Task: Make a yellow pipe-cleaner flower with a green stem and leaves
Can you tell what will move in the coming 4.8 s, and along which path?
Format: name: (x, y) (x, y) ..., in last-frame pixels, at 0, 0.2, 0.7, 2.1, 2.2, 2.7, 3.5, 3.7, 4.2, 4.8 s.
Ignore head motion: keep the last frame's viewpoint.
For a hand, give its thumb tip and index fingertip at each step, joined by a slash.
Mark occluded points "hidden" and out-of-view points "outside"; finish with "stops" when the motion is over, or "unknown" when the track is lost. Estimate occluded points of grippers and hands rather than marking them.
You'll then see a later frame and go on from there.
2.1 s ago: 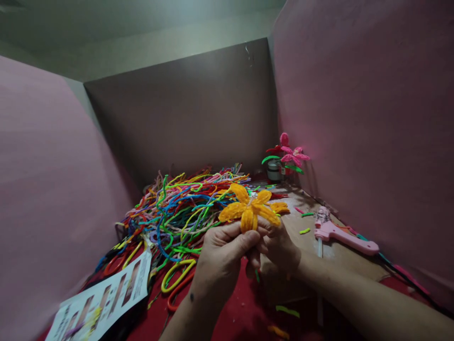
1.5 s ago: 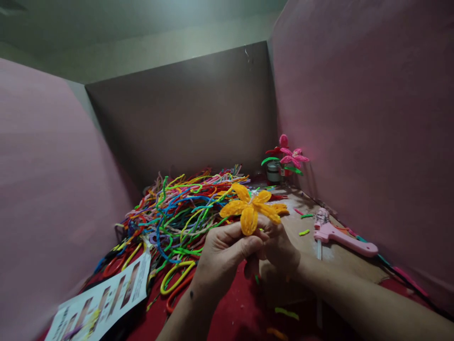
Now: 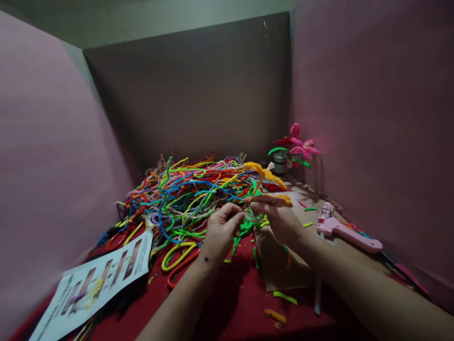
yellow pipe-cleaner flower: (263, 174) (263, 173) (270, 178) (265, 175) (265, 175) (262, 173) (281, 159) (285, 157) (293, 154) (295, 155)
left hand: (246, 213)/(243, 219) (247, 213)/(244, 220) (247, 215)/(247, 222) (244, 214)/(245, 220) (245, 214)/(245, 220) (242, 212)/(247, 221) (239, 224)/(240, 224) (246, 218)/(249, 220) (263, 220)/(259, 222) (257, 204)/(253, 209)
right hand: (252, 206)/(247, 202) (253, 205)/(248, 204) (253, 208)/(246, 212) (251, 210)/(246, 217) (252, 203)/(245, 213) (251, 203)/(249, 208) (265, 185)/(264, 194) (267, 183)/(266, 191) (274, 179)/(269, 186) (274, 179)/(269, 185)

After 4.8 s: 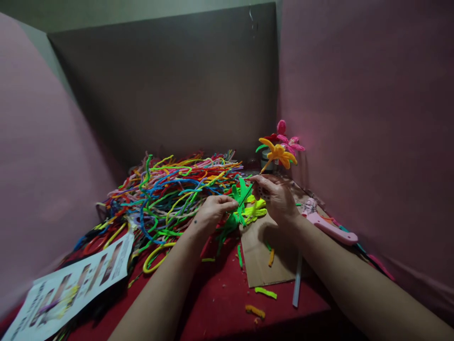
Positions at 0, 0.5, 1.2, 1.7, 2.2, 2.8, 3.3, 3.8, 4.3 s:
yellow pipe-cleaner flower: (277, 152) (262, 164) (257, 171) (260, 172) (260, 172) (259, 169) (259, 169) (263, 167) (256, 171)
green pipe-cleaner leaf: (231, 223) (240, 172) (242, 173) (243, 174) (244, 174) (244, 173) (242, 173) (247, 173) (254, 185)
left hand: (241, 203)/(237, 208) (236, 193)/(236, 191) (238, 195)/(238, 196) (239, 201)/(241, 196) (240, 199)/(240, 197) (239, 196)/(239, 200) (238, 197)/(238, 199) (240, 198)/(237, 200) (242, 203)/(243, 199)
right hand: (257, 178)/(252, 183) (243, 189)/(243, 200) (237, 195)/(242, 208) (238, 195)/(239, 206) (241, 196)/(244, 207) (239, 194)/(243, 206) (238, 195)/(242, 207) (244, 194)/(240, 194) (243, 199)/(237, 193)

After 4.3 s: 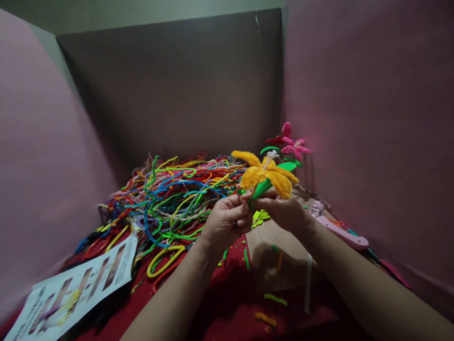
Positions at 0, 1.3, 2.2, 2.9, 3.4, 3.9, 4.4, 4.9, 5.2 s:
yellow pipe-cleaner flower: (265, 172) (258, 161) (263, 167) (270, 169) (269, 168) (276, 176) (272, 171) (274, 169) (262, 164)
green pipe-cleaner leaf: (264, 187) (269, 175) (266, 177) (255, 177) (252, 169) (255, 177) (255, 171) (263, 188) (265, 179)
left hand: (252, 205)/(252, 201) (252, 202)/(250, 206) (249, 200)/(248, 207) (251, 203)/(247, 211) (249, 201)/(250, 206) (248, 211)/(247, 218) (247, 202)/(248, 205) stops

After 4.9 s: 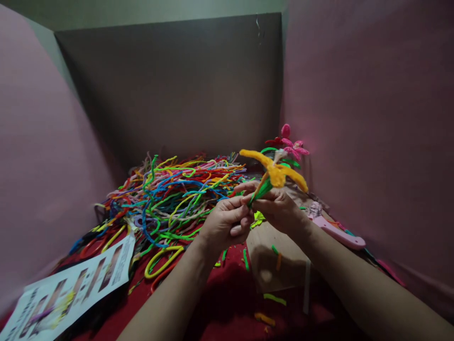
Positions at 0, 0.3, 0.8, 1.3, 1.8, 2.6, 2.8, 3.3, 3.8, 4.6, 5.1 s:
yellow pipe-cleaner flower: (275, 170) (263, 164) (256, 158) (260, 161) (261, 163) (266, 165) (266, 165) (270, 164) (254, 161) (256, 158) (263, 160)
green pipe-cleaner leaf: (264, 188) (266, 179) (271, 171) (266, 170) (249, 168) (248, 169) (250, 169) (260, 178) (259, 174) (267, 172) (256, 165)
left hand: (251, 206)/(255, 206) (250, 201)/(252, 205) (250, 199)/(249, 204) (250, 205)/(251, 214) (248, 198)/(246, 210) (251, 204)/(250, 216) (248, 203)/(250, 203) (254, 207)/(254, 210) (250, 201)/(247, 210) (249, 202)/(246, 213) (252, 205)/(251, 216)
right hand: (253, 204)/(246, 201) (250, 196)/(245, 191) (251, 199)/(244, 191) (253, 202)/(250, 196) (249, 198)/(246, 194) (250, 201)/(246, 195) (250, 196)/(249, 192) (254, 203)/(247, 197) stops

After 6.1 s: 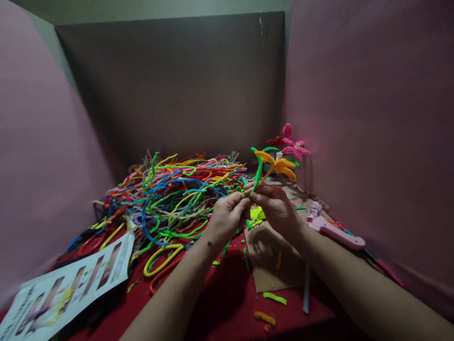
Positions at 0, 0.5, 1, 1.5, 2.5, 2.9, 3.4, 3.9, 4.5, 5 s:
yellow pipe-cleaner flower: (277, 166) (275, 160) (268, 159) (262, 155) (272, 160) (273, 163) (271, 158) (264, 156) (264, 159) (277, 160)
green pipe-cleaner leaf: (259, 168) (264, 171) (273, 176) (272, 165) (254, 165) (257, 171) (271, 174) (273, 172) (266, 165) (258, 161)
right hand: (252, 196)/(246, 190) (252, 195)/(252, 200) (252, 195)/(250, 196) (255, 195)/(251, 194) (253, 197)/(245, 193) (250, 195)/(246, 196) (251, 199)/(246, 198) (249, 196)/(244, 193) (250, 194)/(243, 194) (253, 195)/(248, 192)

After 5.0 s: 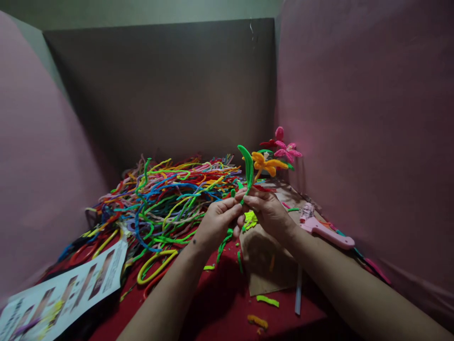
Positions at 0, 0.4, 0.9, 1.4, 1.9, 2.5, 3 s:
yellow pipe-cleaner flower: (267, 165) (266, 164) (261, 165) (261, 170) (253, 167) (261, 166) (245, 157)
green pipe-cleaner leaf: (248, 166) (250, 171) (253, 176) (258, 183) (255, 180) (266, 182) (252, 164)
right hand: (245, 200)/(239, 197) (243, 201)/(234, 200) (242, 201)/(242, 209) (241, 203)/(240, 213) (238, 202)/(238, 211) (243, 206)/(236, 206) unknown

